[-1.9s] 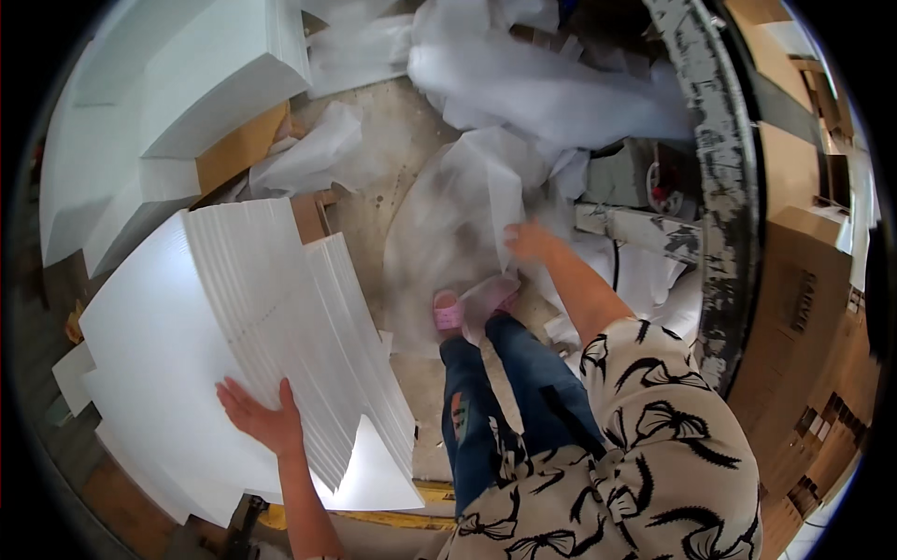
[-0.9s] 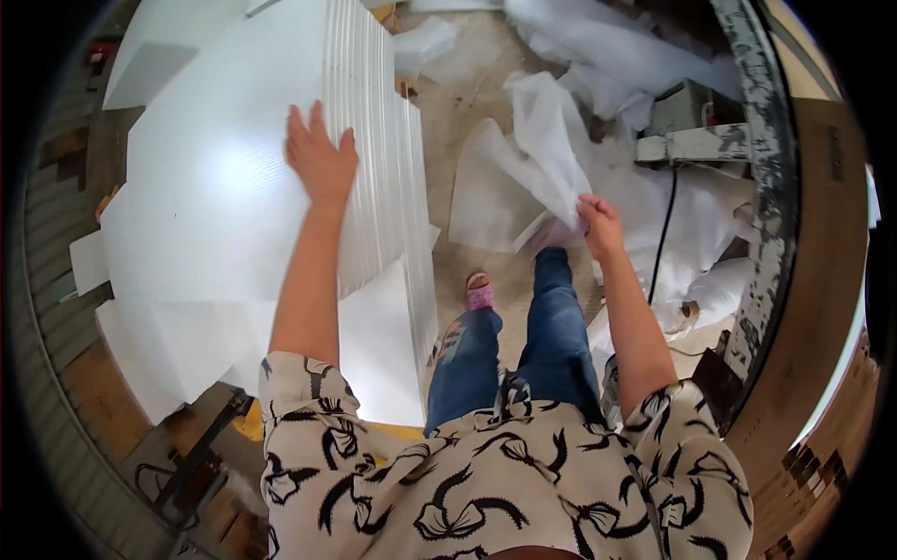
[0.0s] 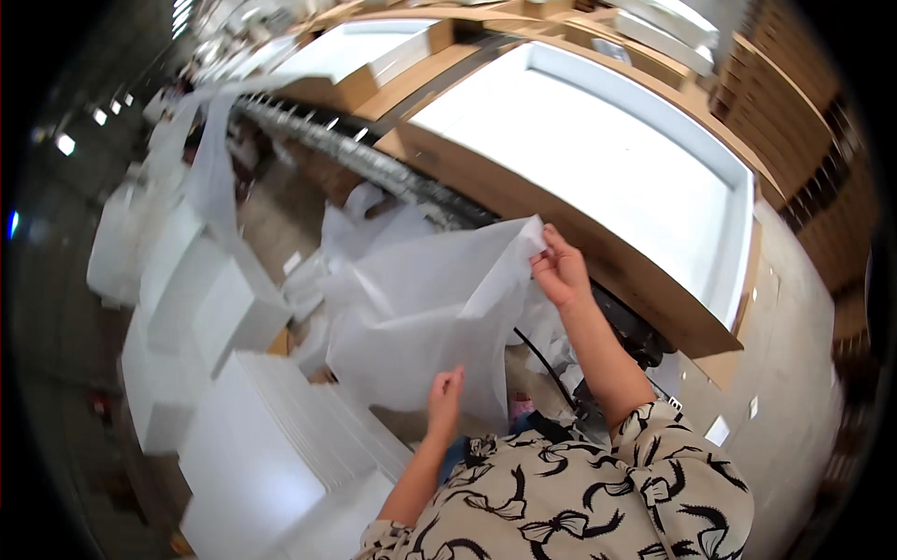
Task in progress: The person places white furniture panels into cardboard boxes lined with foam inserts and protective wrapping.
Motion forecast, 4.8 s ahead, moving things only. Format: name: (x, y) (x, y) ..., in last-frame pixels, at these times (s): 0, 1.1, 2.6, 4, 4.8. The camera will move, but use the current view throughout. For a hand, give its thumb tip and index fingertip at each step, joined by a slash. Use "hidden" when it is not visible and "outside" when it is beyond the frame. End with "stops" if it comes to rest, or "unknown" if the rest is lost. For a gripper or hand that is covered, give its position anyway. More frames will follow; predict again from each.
translucent white foam wrap sheet: (428, 315) (398, 254) (348, 291) (529, 281) (553, 238)
left hand: (458, 374)/(461, 374) (415, 339)/(411, 320) (449, 181)/(473, 180) (492, 188)/(514, 161) (544, 179)/(556, 151)
right hand: (549, 232)/(545, 224) (482, 150)/(474, 142) (432, 248)/(504, 159) (679, 293)/(688, 305) (633, 204)/(639, 194)

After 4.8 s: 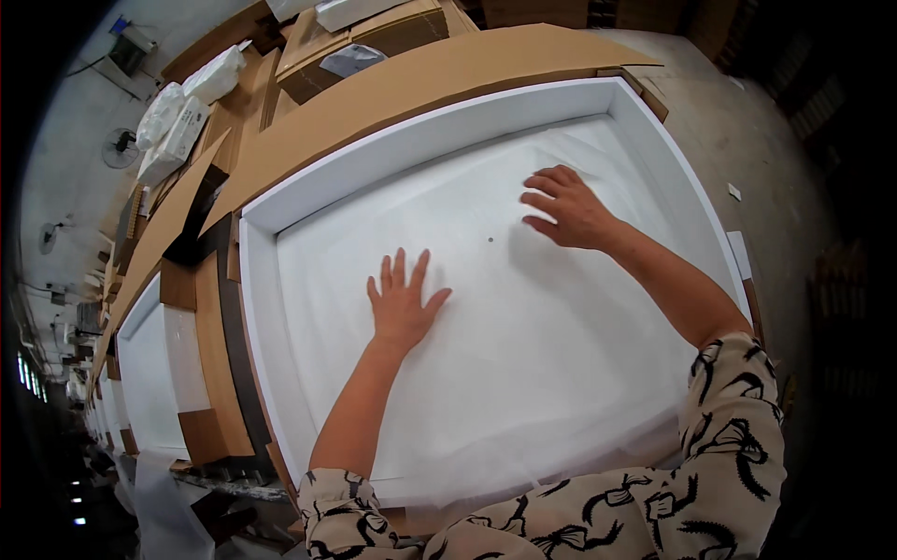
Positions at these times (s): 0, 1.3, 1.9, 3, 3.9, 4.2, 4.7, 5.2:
translucent white foam wrap sheet: (512, 329) (508, 372) (474, 345) hidden (453, 358) outside stops
left hand: (441, 288)/(421, 254) (474, 475)/(464, 489) (342, 473)/(324, 456) unknown

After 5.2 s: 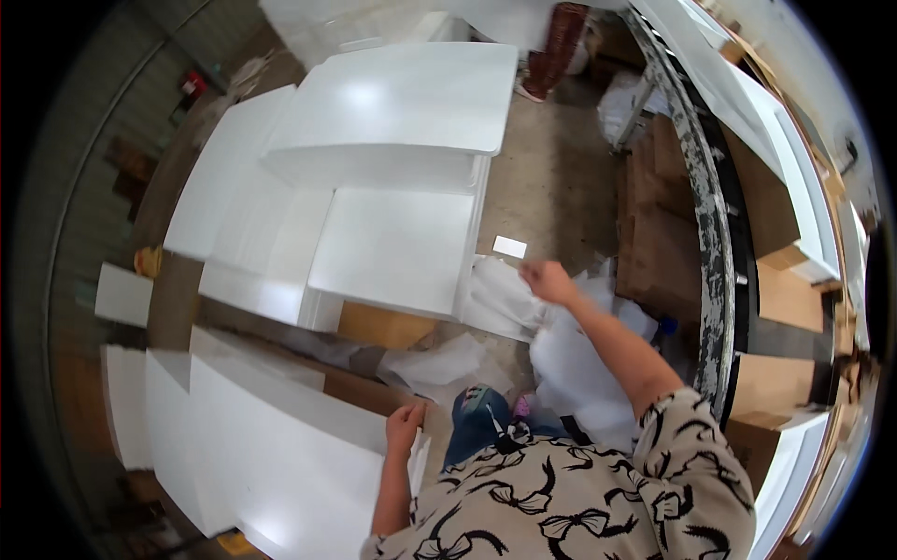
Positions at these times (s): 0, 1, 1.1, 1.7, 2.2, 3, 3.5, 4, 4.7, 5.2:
large white furniture panel: (395, 98) (397, 101) (398, 100) (419, 128) (421, 163) (458, 95) (524, 44) (741, 59) (749, 527) (740, 537)
left hand: (419, 408)/(420, 407) (397, 140)/(401, 160) (398, 139)/(401, 159) (418, 203)/(429, 217) (366, 241)/(381, 241) (316, 109)/(347, 101) (374, 130)/(395, 129) (494, 89)/(516, 98) (705, 396)/(717, 381) (733, 494)/(739, 483)
right hand: (521, 273)/(524, 269) (488, 160)/(509, 156) (485, 164)/(505, 157) (542, 202)/(539, 206) (573, 248)/(572, 215) (642, 93)/(641, 74) outside (835, 216)/(828, 224) outside outside

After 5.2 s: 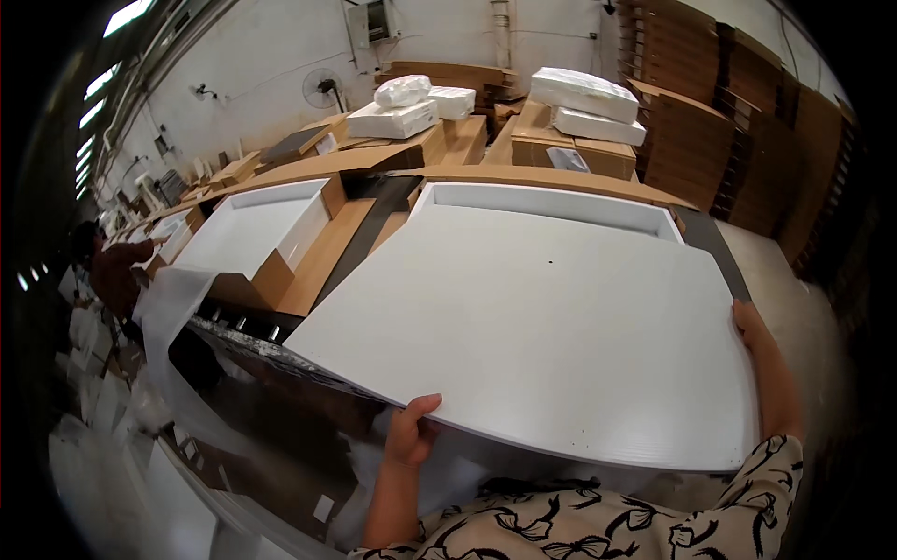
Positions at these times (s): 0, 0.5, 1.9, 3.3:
large white furniture panel: (540, 322) (547, 271) (583, 275) hidden
left hand: (432, 396)/(437, 374) (492, 313)/(494, 312) (525, 309)/(519, 303) (629, 414)/(628, 406)
right hand: (736, 298)/(738, 310) (692, 234)/(696, 243) (626, 268)/(621, 271) (670, 526)/(667, 530)

